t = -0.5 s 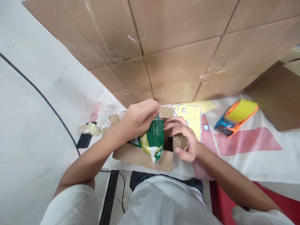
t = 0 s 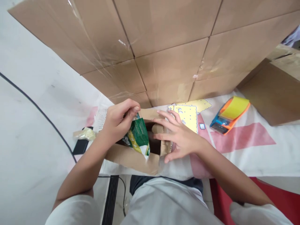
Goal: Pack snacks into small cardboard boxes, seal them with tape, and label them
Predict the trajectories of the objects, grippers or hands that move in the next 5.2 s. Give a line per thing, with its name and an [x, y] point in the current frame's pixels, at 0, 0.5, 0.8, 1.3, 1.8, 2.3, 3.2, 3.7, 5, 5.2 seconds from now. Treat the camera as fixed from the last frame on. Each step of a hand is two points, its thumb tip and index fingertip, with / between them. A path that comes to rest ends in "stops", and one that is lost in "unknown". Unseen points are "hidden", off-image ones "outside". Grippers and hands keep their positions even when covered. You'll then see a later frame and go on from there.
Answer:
green snack bag: [138, 137] [141, 138] [145, 135] [153, 129] [146, 132] [134, 131] hidden hidden hidden hidden
small taped cardboard box: [135, 145] [138, 145] [138, 143] [139, 134] [135, 135] [131, 137] [135, 131] [127, 123] [122, 122] [122, 122]
orange and blue tape dispenser with yellow roll: [230, 115] [230, 115] [230, 115] [230, 115] [230, 115] [230, 115] [230, 115] hidden [208, 104] [210, 103]
left hand: [137, 107]/[138, 112] [138, 110]/[139, 115] [140, 111]/[141, 116] [152, 125]/[154, 117] [137, 129]/[139, 126] unknown
right hand: [161, 164]/[153, 138] [160, 171]/[154, 146] [158, 173]/[156, 145] [163, 152]/[161, 124] [166, 149]/[169, 113] [155, 133]/[158, 109] [159, 137]/[150, 123] unknown

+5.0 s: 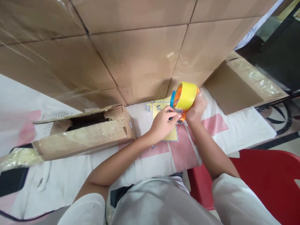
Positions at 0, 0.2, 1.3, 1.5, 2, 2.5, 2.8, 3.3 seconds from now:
orange and blue tape dispenser with yellow roll: [184, 100] [185, 99] [176, 103] [184, 103] [176, 104] [184, 102] [185, 103] [186, 105]
left hand: [180, 115]/[181, 119] [182, 116]/[181, 123] [188, 124]/[188, 131] [185, 126]/[186, 132] [181, 126]/[183, 132] [183, 127]/[183, 132] [180, 129]/[180, 134] [180, 128]/[180, 133]
right hand: [201, 89]/[190, 105] [198, 95]/[192, 109] [191, 95]/[178, 107] [202, 90]/[187, 99] [171, 100]/[172, 99] [181, 98]/[183, 97] [185, 92]/[186, 94] [186, 90]/[186, 95]

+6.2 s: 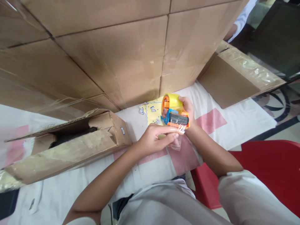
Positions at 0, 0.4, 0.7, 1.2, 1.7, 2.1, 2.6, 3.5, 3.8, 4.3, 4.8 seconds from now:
orange and blue tape dispenser with yellow roll: [174, 111] [189, 100] [189, 102] [171, 114] [185, 111] [194, 109] [196, 105] stops
strip of clear tape: [177, 139] [168, 132] [167, 133] [167, 134] [158, 132] [153, 146] [141, 174] outside [30, 140] [41, 136] [34, 136]
left hand: [178, 133]/[184, 134] [173, 128]/[173, 135] [174, 128]/[171, 138] [174, 128]/[173, 136] [164, 122]/[167, 124] [163, 133]/[146, 94] [144, 178]/[117, 164] [54, 179]/[58, 173] [62, 174]/[65, 171] [64, 175]/[70, 173] [68, 175]/[71, 173]
right hand: [177, 96]/[169, 101] [196, 93]/[187, 95] [198, 93]/[186, 95] [177, 101]/[172, 108] unknown

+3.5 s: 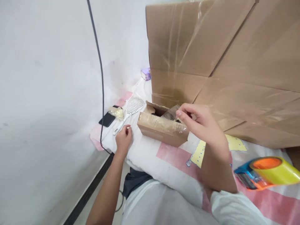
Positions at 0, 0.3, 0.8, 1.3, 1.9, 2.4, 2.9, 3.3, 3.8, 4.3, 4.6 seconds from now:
strip of clear tape: [172, 114] [173, 115] [169, 113] [169, 113] [161, 115] [150, 113] [148, 112] [147, 112] [161, 111] [227, 149] [200, 134]
left hand: [130, 129]/[130, 127] [132, 129]/[132, 129] [132, 131]/[132, 131] [132, 132]/[132, 132] [133, 126]/[131, 120] [144, 113]/[146, 104] [142, 116]/[144, 108] [144, 126]/[146, 123] [144, 127]/[147, 124] [151, 122]/[155, 115] [153, 122]/[155, 113]
right hand: [176, 112]/[183, 122] [177, 113]/[187, 122] [180, 117]/[177, 119] [176, 113]/[177, 117] [166, 114]/[170, 121] [154, 113]/[157, 119] unknown

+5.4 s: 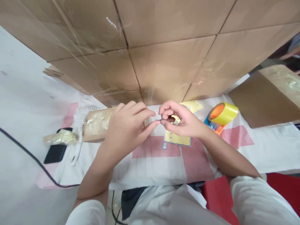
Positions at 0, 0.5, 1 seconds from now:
small taped cardboard box: [101, 124] [101, 124] [122, 121]
strip of clear tape: [157, 121] [141, 111] [139, 115]
left hand: [158, 123]/[158, 121] [132, 102]/[130, 94] [129, 104]/[129, 110]
right hand: [162, 122]/[161, 117] [153, 116]/[151, 119] [150, 121]/[148, 123]

